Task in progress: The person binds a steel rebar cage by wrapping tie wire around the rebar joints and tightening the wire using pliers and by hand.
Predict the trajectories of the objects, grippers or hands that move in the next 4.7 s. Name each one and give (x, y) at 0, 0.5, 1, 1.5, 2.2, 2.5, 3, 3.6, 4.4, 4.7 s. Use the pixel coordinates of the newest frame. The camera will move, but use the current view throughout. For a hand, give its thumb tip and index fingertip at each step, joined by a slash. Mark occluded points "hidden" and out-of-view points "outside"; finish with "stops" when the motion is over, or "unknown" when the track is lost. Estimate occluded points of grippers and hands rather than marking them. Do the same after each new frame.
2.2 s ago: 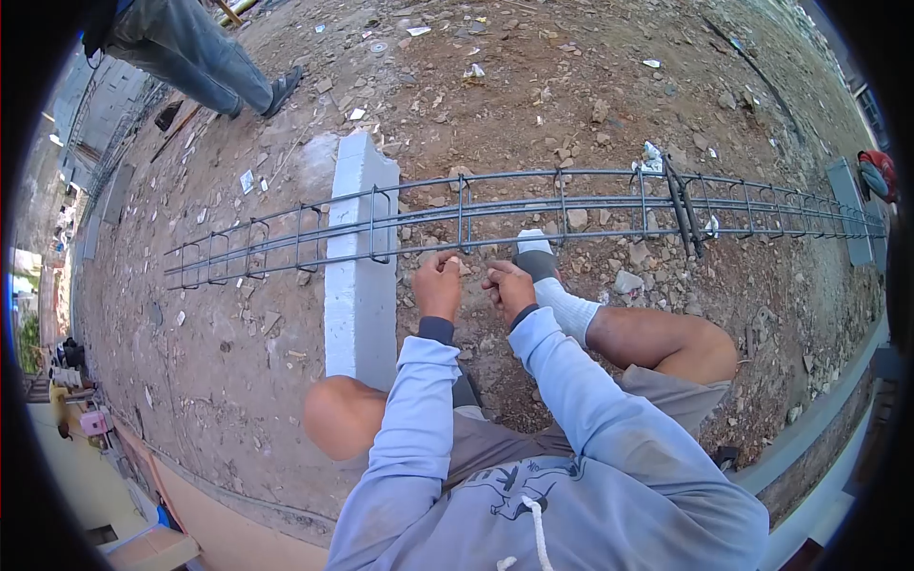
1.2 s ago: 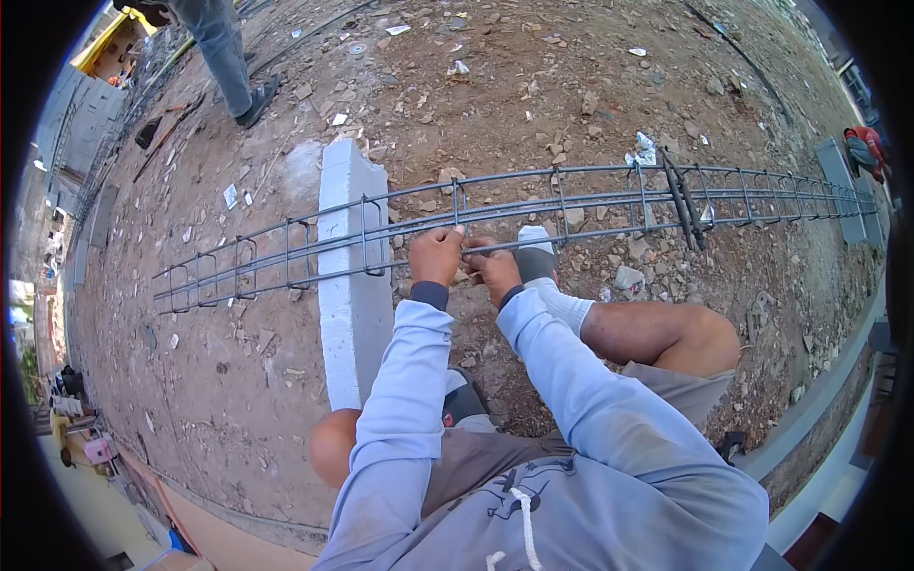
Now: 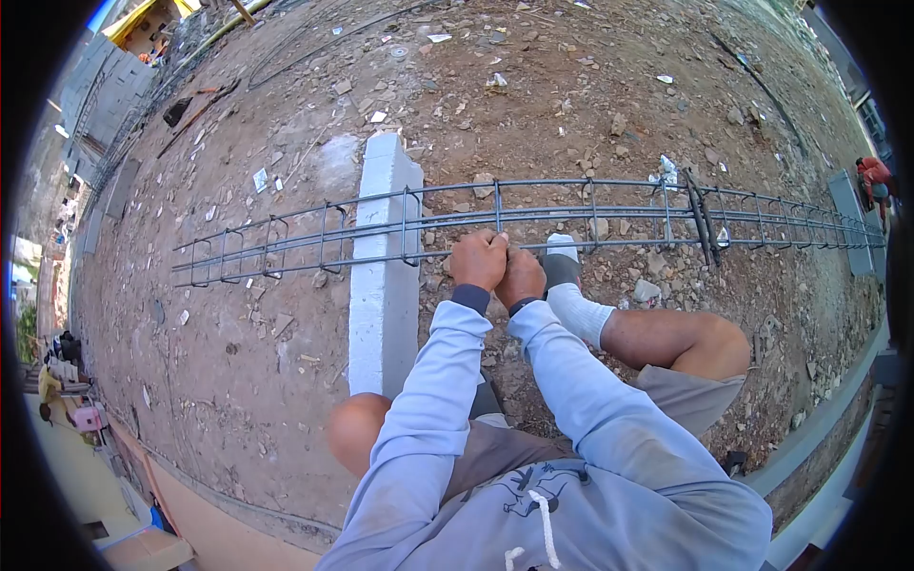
left hand: (503, 237)/(494, 246) (482, 259)/(488, 257) (492, 251)/(498, 251) (501, 252)/(505, 250) (485, 242)/(493, 248) (486, 237)/(490, 247) (491, 247)/(493, 248) (492, 248)/(493, 248) (491, 251)/(500, 259) (497, 250)/(498, 266)
right hand: (498, 259)/(506, 262) (496, 259)/(510, 262) (505, 248)/(508, 259) (507, 245)/(512, 256) (502, 252)/(509, 258) (504, 253)/(513, 263) (506, 263)/(512, 269) (507, 241)/(518, 241) (677, 210)/(686, 205) (695, 231)/(709, 223)

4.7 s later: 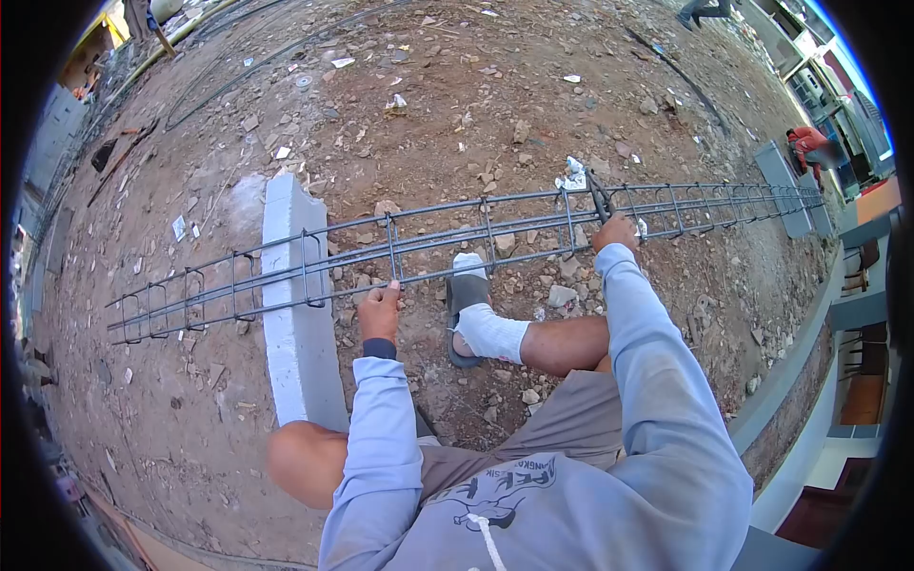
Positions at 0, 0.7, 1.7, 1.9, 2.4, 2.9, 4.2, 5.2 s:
dark steel pliers: (601, 201) (437, 320) (428, 343) (434, 345) (441, 339) (447, 340) (425, 348) (432, 343)
left hand: (394, 282)/(399, 297) (394, 295)/(400, 300) (413, 294)/(422, 293) (422, 297)/(425, 296) (422, 289)/(423, 297) (418, 289)/(428, 301) (413, 295)/(419, 312) (419, 294)/(408, 309)
right hand: (604, 231)/(619, 220) (454, 347)/(445, 313) (431, 348)/(417, 356) (441, 348)/(439, 359) (436, 360)/(437, 369) (448, 371)/(468, 349) (419, 374)/(426, 386) (424, 374)/(432, 382)

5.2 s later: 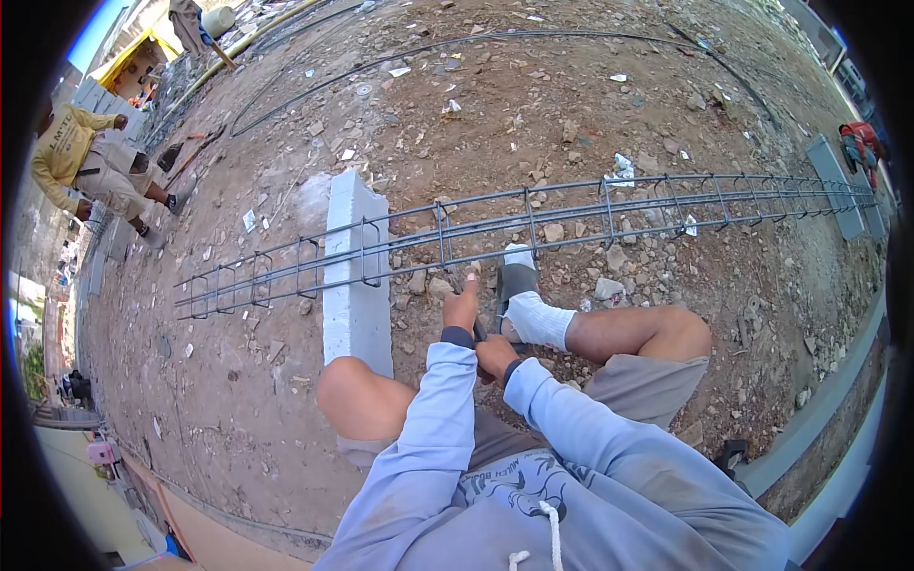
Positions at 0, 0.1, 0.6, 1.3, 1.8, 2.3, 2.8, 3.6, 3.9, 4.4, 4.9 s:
dark steel pliers: (476, 324) (476, 323) (478, 325) (479, 327) (479, 323) (475, 313) (488, 289) (537, 261) (605, 235) (678, 239) (590, 336)
thin tie wire: hidden hidden hidden hidden hidden hidden hidden (599, 386) (604, 339) (606, 255) (569, 293)
left hand: (467, 277)/(458, 294) (468, 276)/(465, 292) (468, 281)/(478, 280) (473, 275)/(444, 292) (451, 273)/(464, 280) (454, 274)/(460, 280) (448, 253)/(468, 260) (496, 224)/(526, 224) (569, 215)/(582, 218) (588, 262)/(587, 271) (562, 275)/(565, 281)
right hand: (465, 350)/(472, 358) (466, 348)/(472, 357) (471, 346)/(476, 354) (470, 349)/(467, 357) (469, 336)/(475, 354) (482, 345)/(502, 325) (493, 322)/(494, 282) (555, 299)/(553, 282) (611, 295)/(611, 278) (660, 265)/(651, 246) (583, 297)/(577, 293)

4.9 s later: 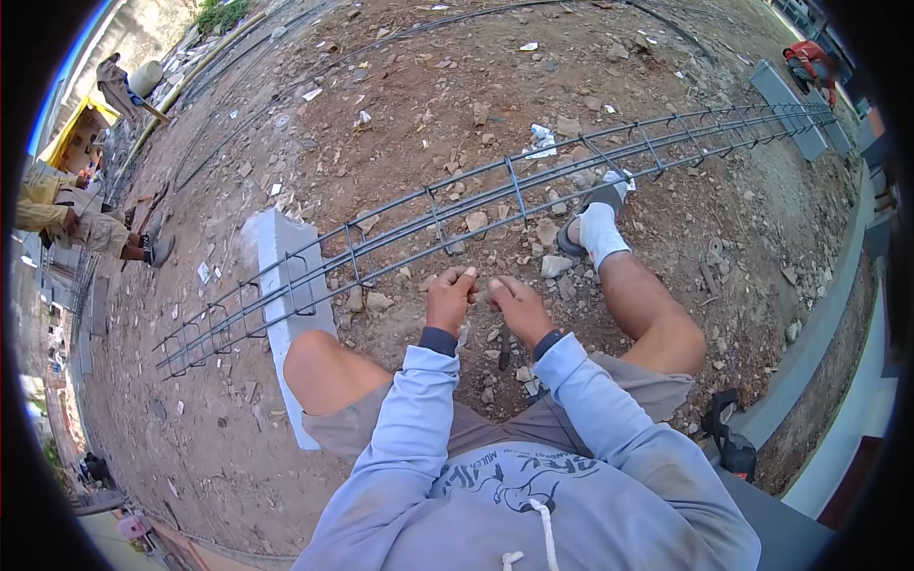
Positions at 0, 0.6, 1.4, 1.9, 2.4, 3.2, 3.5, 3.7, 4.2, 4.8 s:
thin tie wire: (483, 285) (453, 245) stops
left hand: (469, 269)/(476, 274) (446, 251)/(435, 246) (444, 249)/(436, 247) (446, 248)/(438, 246) (449, 247)/(439, 244) (447, 247)/(437, 234) (448, 251)/(444, 229) (448, 248)/(447, 232) (443, 248)/(447, 238) (439, 246)/(448, 243)
right hand: (496, 287)/(494, 282) (610, 209)/(611, 207) (607, 189)/(609, 179) (603, 180)/(609, 179) (484, 279)/(488, 285) (464, 257)/(458, 245) (461, 255)/(457, 249) (457, 254)/(456, 250) stops

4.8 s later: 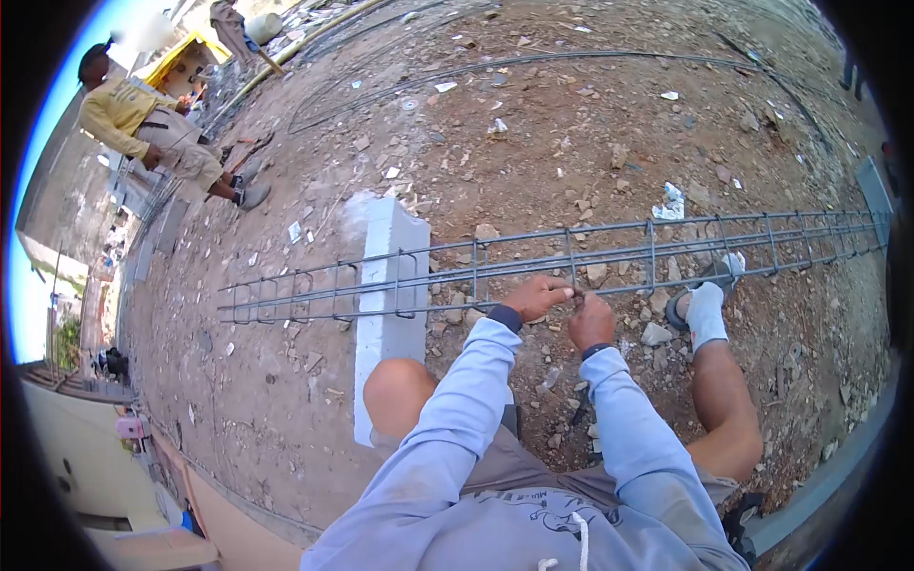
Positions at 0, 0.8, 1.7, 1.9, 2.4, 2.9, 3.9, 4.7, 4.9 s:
left hand: (569, 295)/(576, 293) (571, 292)/(572, 293) (572, 303)/(564, 289) (569, 300)/(564, 283) (561, 296)/(553, 269) (561, 291)/(564, 282) (570, 289)/(566, 290) stops
right hand: (580, 300)/(582, 301) (579, 301)/(583, 305) (581, 301)/(584, 310) (577, 297)/(580, 307) (575, 299)/(571, 312) (578, 298)/(580, 309) (580, 336)/(579, 335) (592, 312)/(597, 311) (565, 324)/(560, 339)

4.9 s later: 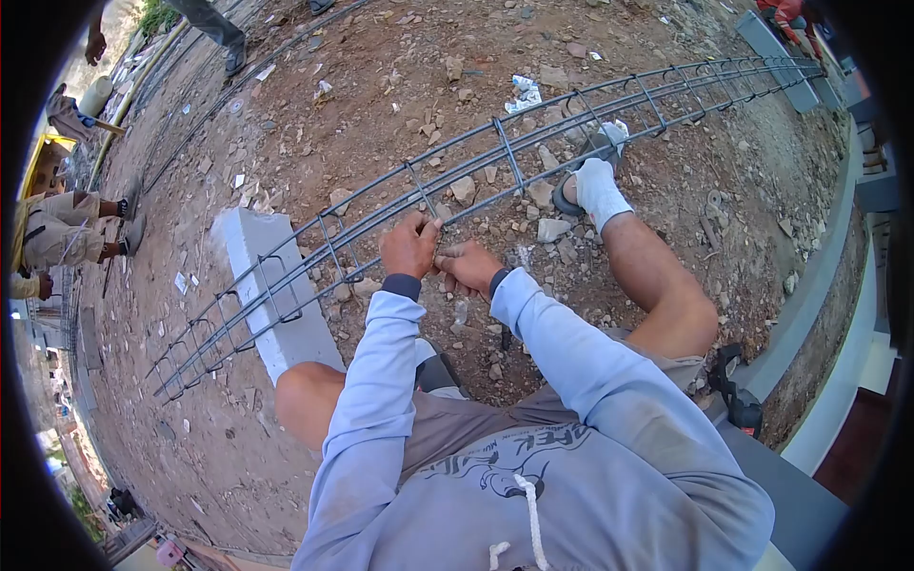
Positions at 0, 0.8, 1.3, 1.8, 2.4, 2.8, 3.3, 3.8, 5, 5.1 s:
dark steel pliers: (507, 331) (508, 293) (514, 274) (483, 275) (470, 263) (472, 273) (488, 284) (494, 279) (488, 284) (493, 290)
left hand: (439, 224)/(427, 228) (434, 230)/(450, 235) (432, 232)/(448, 233) (436, 234)/(448, 239) (437, 236)/(448, 242) (434, 239)/(445, 246) (470, 234)/(474, 241) (469, 226)/(473, 241) (471, 242)/(487, 253) (462, 246)/(486, 249)
right hand: (439, 259)/(443, 276) (501, 302)/(530, 279) (513, 299)/(534, 277) (482, 298)/(481, 277) (497, 295)/(485, 249) (473, 292)/(476, 270) (477, 300)/(495, 301) (500, 306)/(509, 307) (489, 313)/(497, 319) (490, 311)/(496, 326)

